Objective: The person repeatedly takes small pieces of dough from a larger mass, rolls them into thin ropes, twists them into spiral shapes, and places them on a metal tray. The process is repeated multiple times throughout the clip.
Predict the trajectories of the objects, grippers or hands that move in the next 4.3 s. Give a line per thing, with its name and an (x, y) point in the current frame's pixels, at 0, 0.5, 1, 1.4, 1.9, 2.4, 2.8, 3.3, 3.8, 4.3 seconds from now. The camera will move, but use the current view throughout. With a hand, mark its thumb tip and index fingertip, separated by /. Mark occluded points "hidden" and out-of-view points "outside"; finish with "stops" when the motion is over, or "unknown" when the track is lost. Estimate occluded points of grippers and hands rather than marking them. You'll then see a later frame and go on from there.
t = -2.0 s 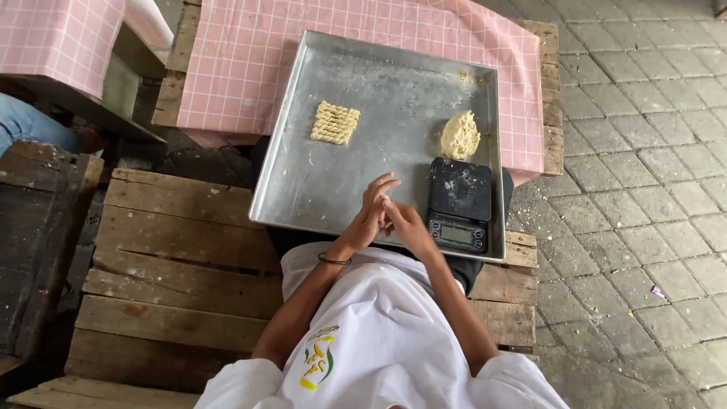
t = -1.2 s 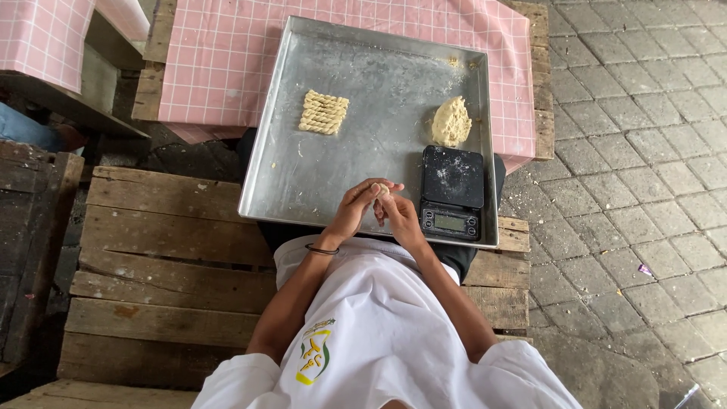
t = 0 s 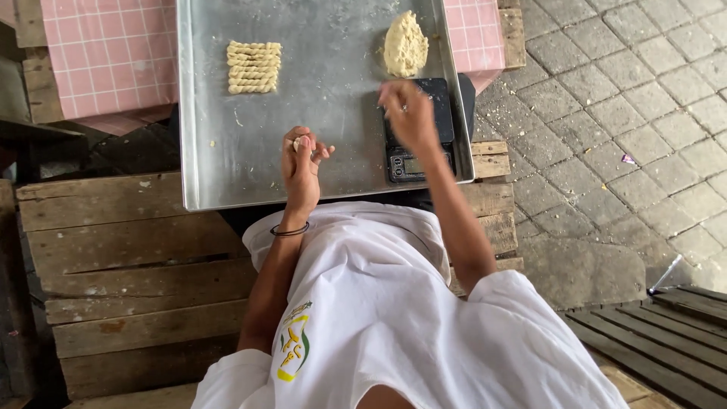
small piece of dough: (299, 144) (313, 155) (305, 151) (315, 138) (323, 142) (328, 152) (330, 151) (332, 144) (340, 141) (340, 145)
left hand: (301, 140)/(308, 134) (308, 142)/(320, 154) (316, 142)/(322, 154) (320, 143)/(323, 127) (330, 143)/(324, 131) (333, 152)/(331, 144) (333, 150)/(325, 144) (328, 146)/(329, 139) (333, 146)/(335, 134) (336, 142)/(342, 142)
right hand: (388, 94)/(383, 91) (409, 46)/(412, 52) (410, 47)/(415, 56) (394, 66)/(389, 69) (337, 153)/(334, 137) (337, 157)/(335, 155) (337, 161)/(337, 157) (340, 158)/(340, 152) (340, 156)/(351, 140) (342, 154)/(343, 146)

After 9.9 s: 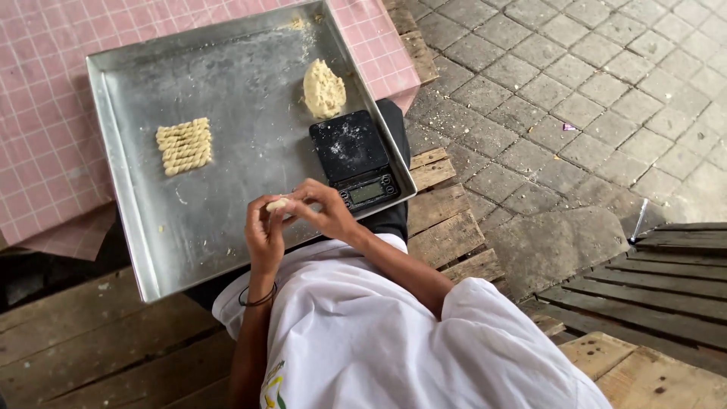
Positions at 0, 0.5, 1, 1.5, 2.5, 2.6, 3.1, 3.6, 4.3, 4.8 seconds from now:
small piece of dough: (276, 204) (277, 205) (278, 199) (284, 198) (292, 200) (283, 201) (272, 211) (287, 214) (295, 193) (300, 197)
left hand: (276, 208)/(275, 197) (273, 205)/(268, 199) (269, 205)/(273, 196) (283, 205)/(290, 195) (283, 207)/(290, 191) (287, 211)/(284, 189) (277, 214)/(273, 200) (285, 221)/(272, 200) (266, 242)/(266, 221) (257, 212)/(267, 198)
right hand: (286, 207)/(287, 203) (288, 206)/(289, 208) (285, 210)/(289, 193) (290, 203)/(290, 193) (291, 206)/(288, 192) (290, 203)/(286, 193) (284, 207)/(272, 205) (290, 206)/(282, 207) (302, 189)/(296, 184) (306, 186)/(302, 190)

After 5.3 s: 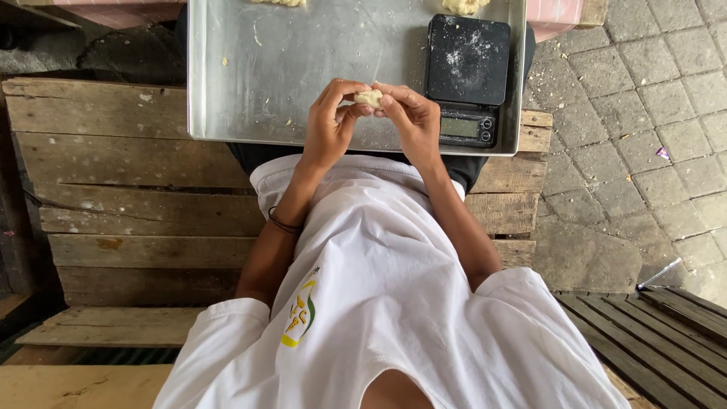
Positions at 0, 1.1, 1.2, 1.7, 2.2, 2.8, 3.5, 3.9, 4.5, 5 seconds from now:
left hand: (367, 102)/(368, 87) (365, 99)/(365, 77) (367, 99)/(368, 79) (362, 99)/(366, 79) (371, 120)/(373, 78) (361, 102)/(359, 103) (363, 107)/(362, 89) (375, 116)/(374, 90) (371, 113)/(368, 88) (369, 110)/(361, 96)
right hand: (384, 93)/(375, 91) (372, 102)/(374, 94) (374, 100)/(375, 94) (368, 111)/(375, 77) (372, 105)/(370, 104) (365, 112)/(363, 92) (373, 110)/(377, 84) (379, 100)/(379, 102) (373, 109)/(370, 106) (373, 110)/(369, 110)

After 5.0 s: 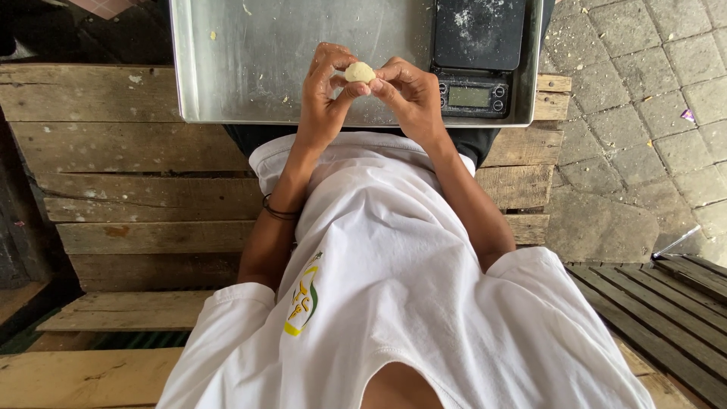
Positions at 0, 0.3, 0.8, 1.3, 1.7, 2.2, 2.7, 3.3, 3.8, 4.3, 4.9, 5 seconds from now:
small piece of dough: (359, 73) (360, 71) (369, 74) (378, 75) (374, 81) (383, 79) (375, 75) (381, 70) (365, 67) (374, 69) (368, 72) (370, 74)
left hand: (368, 84)/(359, 68) (356, 73)/(352, 55) (367, 86)/(375, 68) (373, 86)/(386, 92) (370, 83)/(364, 107) (378, 94)/(388, 106) (368, 82)/(375, 62) (379, 91)/(355, 48) (365, 76)/(365, 60) (365, 76)/(370, 64) (364, 76)/(362, 62) (365, 79)/(363, 69)
right hand: (372, 84)/(368, 83) (373, 79)/(370, 83) (369, 86)/(384, 65) (378, 74)/(377, 60) (369, 91)/(365, 60) (385, 72)/(378, 70) (381, 73)/(370, 65) (388, 69)/(380, 61) (379, 73)/(377, 54) (373, 74)/(378, 72) (372, 81)/(370, 62) (373, 78)/(372, 67)

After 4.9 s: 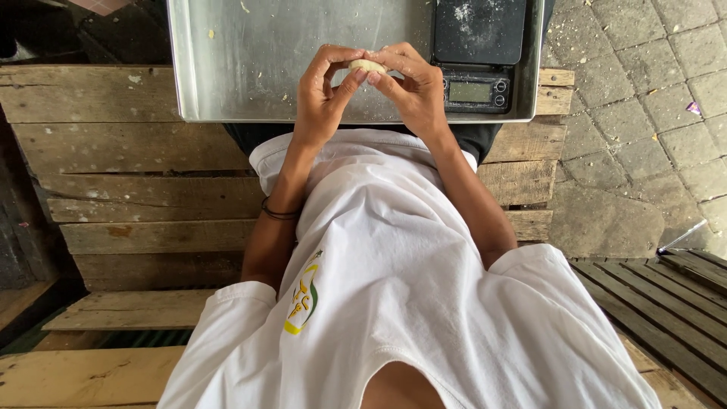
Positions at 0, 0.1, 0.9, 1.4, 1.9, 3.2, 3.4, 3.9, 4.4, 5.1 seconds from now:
small piece of dough: (367, 66) (369, 68) (369, 70) (337, 63) hidden hidden hidden hidden outside outside
left hand: (363, 71)/(361, 56) (364, 74)/(362, 63) (367, 77)/(365, 76) (337, 44)/(344, 2) (386, 140)/outside (427, 152)/outside (427, 113)/outside outside outside (396, 6)/outside
right hand: (371, 75)/(369, 56) (372, 73)/(371, 61) (374, 71)/(368, 72) (384, 59)/(361, 31) (453, 24)/outside outside outside outside outside (367, 35)/outside

